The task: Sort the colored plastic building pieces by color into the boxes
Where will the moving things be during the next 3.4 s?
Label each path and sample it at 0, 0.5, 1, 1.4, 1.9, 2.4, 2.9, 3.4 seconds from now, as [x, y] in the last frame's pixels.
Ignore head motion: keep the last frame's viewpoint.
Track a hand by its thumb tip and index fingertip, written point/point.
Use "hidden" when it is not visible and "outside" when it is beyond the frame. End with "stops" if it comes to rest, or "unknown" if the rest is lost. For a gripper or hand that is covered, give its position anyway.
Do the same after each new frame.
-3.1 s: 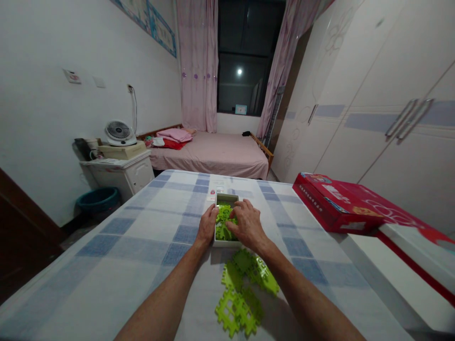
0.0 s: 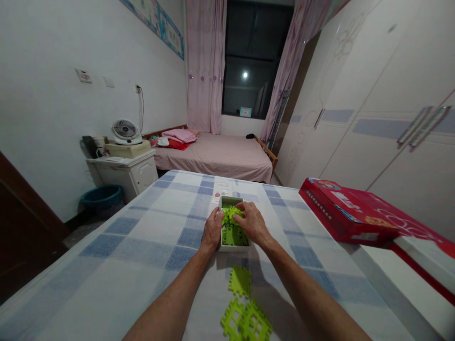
green window building piece: [255, 325] [255, 325] [255, 325] [255, 325] [251, 306] [231, 222] stops
right hand: [235, 215]/[236, 208] [233, 219]/[232, 214] [226, 214]/[223, 216] [253, 235]/[248, 229] [255, 316]/[238, 286] [229, 230]/[231, 213] [229, 225]/[229, 216] [241, 211]/[234, 206]

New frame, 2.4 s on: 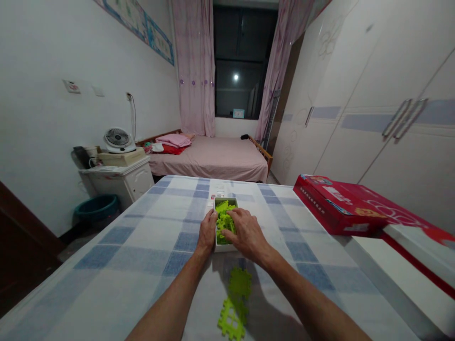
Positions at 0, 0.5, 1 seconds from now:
right hand: [224, 230]/[226, 213] [225, 225]/[225, 217] [236, 211]/[229, 206]

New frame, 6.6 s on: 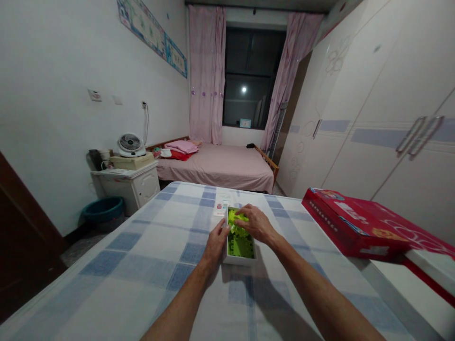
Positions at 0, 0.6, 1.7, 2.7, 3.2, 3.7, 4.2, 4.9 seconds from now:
small white open box: [240, 238] [238, 235] [244, 237] [258, 258] [256, 262] stops
white printed card lid: [225, 201] [225, 201] [225, 201] [225, 201] [226, 202] [221, 202] [216, 207] [255, 241]
left hand: [231, 225]/[228, 219] [229, 223]/[230, 216] [236, 228]/[238, 222] [253, 242]/[250, 247] [233, 216]/[221, 207] [224, 214]/[214, 206] [216, 218]/[206, 209] [253, 254]/[244, 255]
right hand: [236, 220]/[235, 215] [254, 222]/[252, 219] [256, 222]/[250, 222] [345, 305]/[338, 282] unknown

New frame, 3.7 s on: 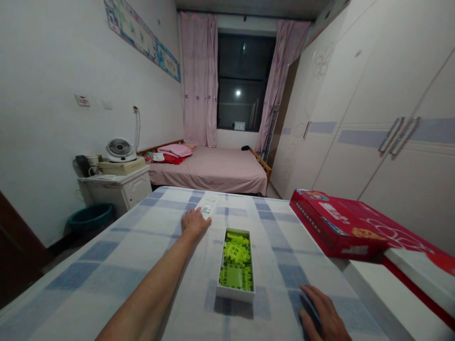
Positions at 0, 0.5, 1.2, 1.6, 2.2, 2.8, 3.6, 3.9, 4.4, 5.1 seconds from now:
small white open box: [237, 265] [237, 265] [237, 265] [235, 271] [257, 271] [356, 334] [367, 328] [370, 337] [370, 337] [365, 320]
white printed card lid: [207, 206] [202, 211] [232, 246] [235, 260] [260, 263] [365, 325] [374, 319] [376, 323] [376, 323] [370, 309]
white box with plain lid: [395, 303] [395, 303] [395, 303] [395, 303] [395, 303] [395, 303] [428, 319] stops
left hand: [210, 218]/[201, 209] [201, 222]/[192, 213] [227, 259]/[222, 260] [221, 259]/[218, 249] [256, 275]/[249, 251] outside/[350, 301] outside/[352, 293] [338, 321]/[323, 281] [160, 239]/[157, 228] [245, 271]/[247, 255]
right hand: [303, 308]/[299, 290] [304, 308]/[299, 291] [288, 295]/[282, 277] [249, 271]/[252, 257] [280, 278]/[277, 252] outside/[405, 340] outside outside unknown

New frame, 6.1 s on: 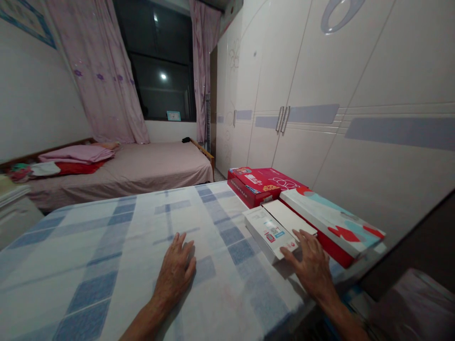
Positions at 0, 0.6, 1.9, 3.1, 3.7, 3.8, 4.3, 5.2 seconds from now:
small white open box: [270, 239] [270, 239] [268, 235] [267, 236] [258, 236] [253, 236] [188, 265] outside
white printed card lid: [271, 231] [271, 231] [268, 229] [264, 227] [254, 228] [251, 228] [184, 256] [203, 240]
left hand: [190, 257]/[193, 244] [189, 257]/[192, 245] [188, 257]/[190, 246] [189, 257]/[190, 247] [191, 260]/[196, 246] [194, 259]/[198, 245] [156, 244]/[195, 236] outside/[8, 301]
right hand: [286, 246]/[294, 231] [271, 250]/[284, 233] [273, 249]/[286, 231] [274, 253]/[292, 239] [257, 245]/[270, 227] [253, 247]/[268, 227] [192, 276]/[211, 237] [212, 239]/[212, 242]

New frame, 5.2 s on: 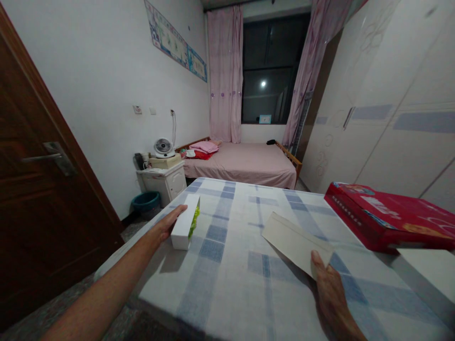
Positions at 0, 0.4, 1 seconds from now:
small white open box: [186, 223] [195, 215] [200, 210]
white printed card lid: [296, 244] [296, 245] [291, 232]
left hand: [190, 206]/[192, 215] [199, 203]/[195, 205] [190, 203]/[204, 206]
right hand: [313, 249]/[305, 252] [312, 250]/[302, 255] [302, 250]/[292, 246]

